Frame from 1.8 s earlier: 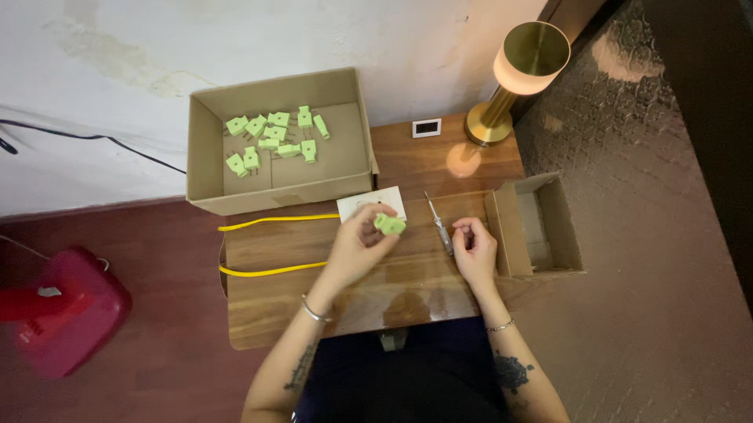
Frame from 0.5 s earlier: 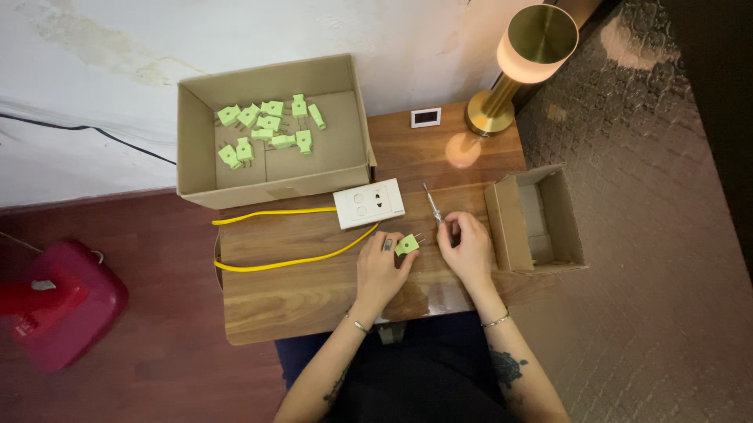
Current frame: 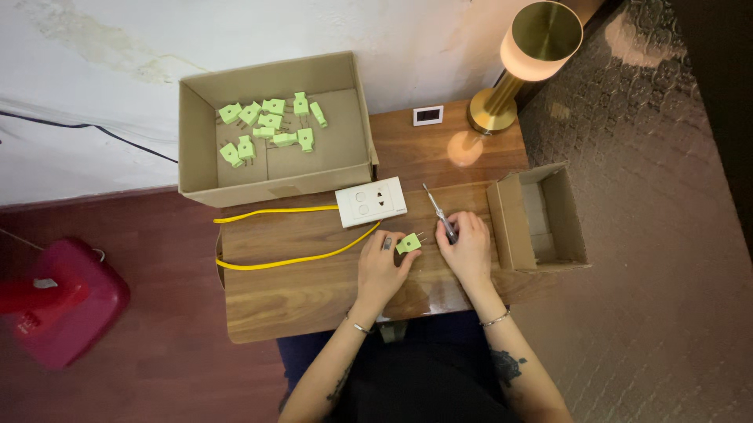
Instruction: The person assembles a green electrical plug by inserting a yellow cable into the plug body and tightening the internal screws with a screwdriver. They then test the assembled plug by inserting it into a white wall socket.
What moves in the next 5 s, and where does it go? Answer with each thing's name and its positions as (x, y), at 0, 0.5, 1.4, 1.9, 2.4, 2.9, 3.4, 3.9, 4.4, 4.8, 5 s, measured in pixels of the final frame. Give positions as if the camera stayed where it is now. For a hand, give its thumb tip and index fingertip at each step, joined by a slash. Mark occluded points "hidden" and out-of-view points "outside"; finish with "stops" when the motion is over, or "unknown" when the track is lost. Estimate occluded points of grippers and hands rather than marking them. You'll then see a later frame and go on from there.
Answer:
clear-handled screwdriver: (440, 213) (450, 225) (427, 231) (419, 230) (410, 234) (422, 234) (415, 234) (412, 239) (409, 243) (406, 238) (411, 243)
right hand: (441, 225)/(450, 223) (446, 229)/(454, 224) (417, 230)/(424, 228) (410, 231)/(416, 228) (402, 238)/(403, 233) (421, 242)/(407, 223) (406, 240)/(412, 231) (410, 242)/(401, 238) (401, 251)/(403, 238) (404, 248)/(395, 230) (397, 254)/(399, 232)

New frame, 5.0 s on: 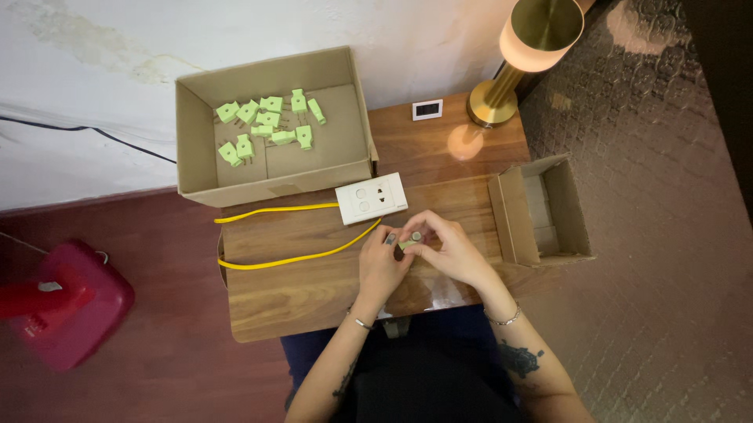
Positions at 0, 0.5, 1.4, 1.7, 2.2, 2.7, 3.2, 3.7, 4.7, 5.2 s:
right hand: (400, 250)/(402, 228) (408, 242)/(397, 224) (403, 250)/(396, 219) (401, 245)/(403, 232) (407, 245)/(401, 214) (404, 249)/(409, 236) (401, 249)/(399, 218) (409, 238)/(395, 232) (401, 249)/(404, 224) (414, 234)/(401, 227)

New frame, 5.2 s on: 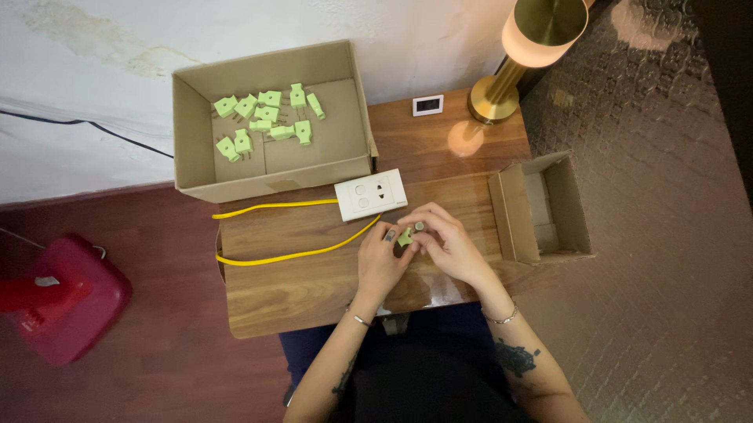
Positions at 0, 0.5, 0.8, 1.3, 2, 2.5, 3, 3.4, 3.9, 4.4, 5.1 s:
right hand: (414, 231)/(401, 223) (405, 242)/(408, 231) (405, 245)/(410, 234) (404, 246)/(401, 222) (408, 239)/(400, 228) (401, 253)/(412, 237) (403, 245)/(398, 220) (401, 246)/(410, 232) (409, 231)/(399, 218) (399, 242)/(404, 228) (422, 230)/(421, 214)

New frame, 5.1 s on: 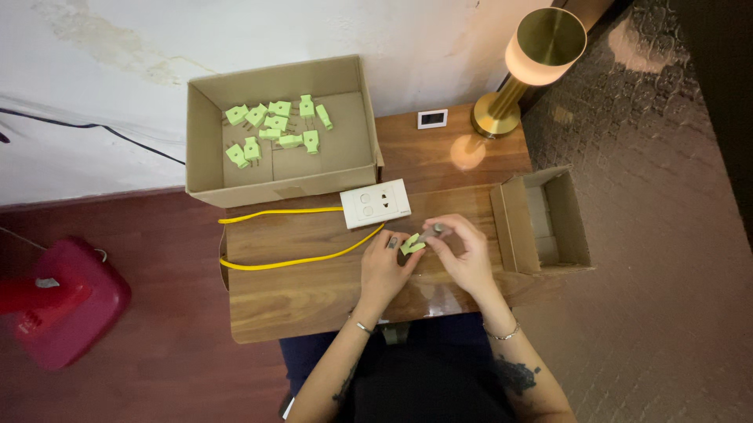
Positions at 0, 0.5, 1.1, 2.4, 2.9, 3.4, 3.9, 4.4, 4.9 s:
clear-handled screwdriver: (429, 234) (451, 214) (457, 208) stops
metal plug prong: hidden (422, 234) (424, 235) (426, 251) stops
metal plug prong: hidden (426, 239) (428, 240) (425, 257) stops
left hand: (422, 252)/(408, 241) (423, 252)/(408, 240) (422, 258)/(410, 241) (409, 269)/(409, 249) stops
right hand: (426, 237)/(425, 222) (453, 224)/(456, 225) (455, 233)/(451, 228) (426, 261)/(423, 245) (419, 268)/(418, 251) (419, 268)/(418, 252) (424, 264)/(422, 246) (431, 241)/(429, 229) (428, 247)/(421, 240)

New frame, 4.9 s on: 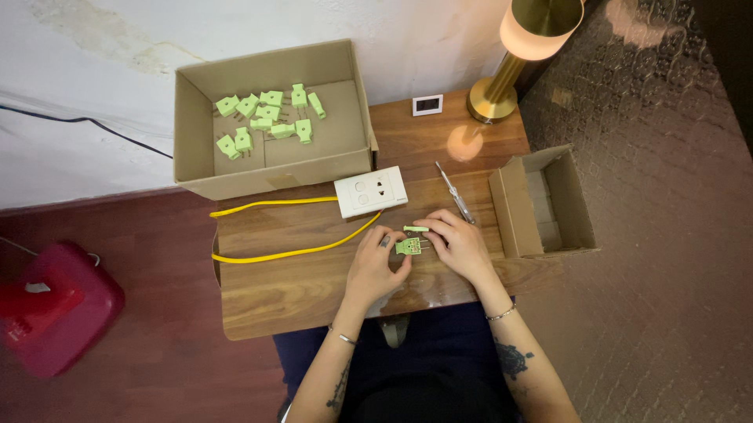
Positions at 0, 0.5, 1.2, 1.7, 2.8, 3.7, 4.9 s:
right hand: (425, 233)/(417, 226) (424, 234)/(417, 229) (425, 230)/(422, 221) (428, 228)/(423, 216) (428, 240)/(425, 238) (435, 232)/(432, 231) (428, 250)/(426, 246)

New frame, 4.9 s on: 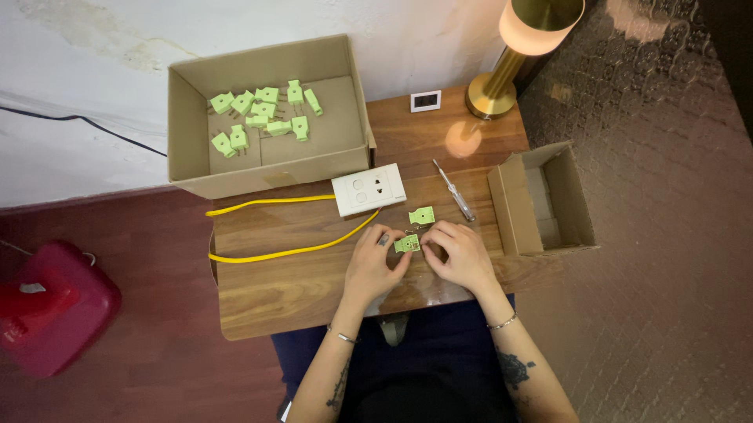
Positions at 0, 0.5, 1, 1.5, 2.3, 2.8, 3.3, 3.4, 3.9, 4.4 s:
left hand: (409, 255)/(404, 239) (408, 255)/(404, 240) (408, 255)/(404, 239) (407, 255)/(404, 240) (407, 257)/(404, 241) (408, 256)/(403, 241) (401, 250)/(399, 239) (379, 240)/(383, 233) (374, 233)/(374, 232) (389, 258)/(388, 256)

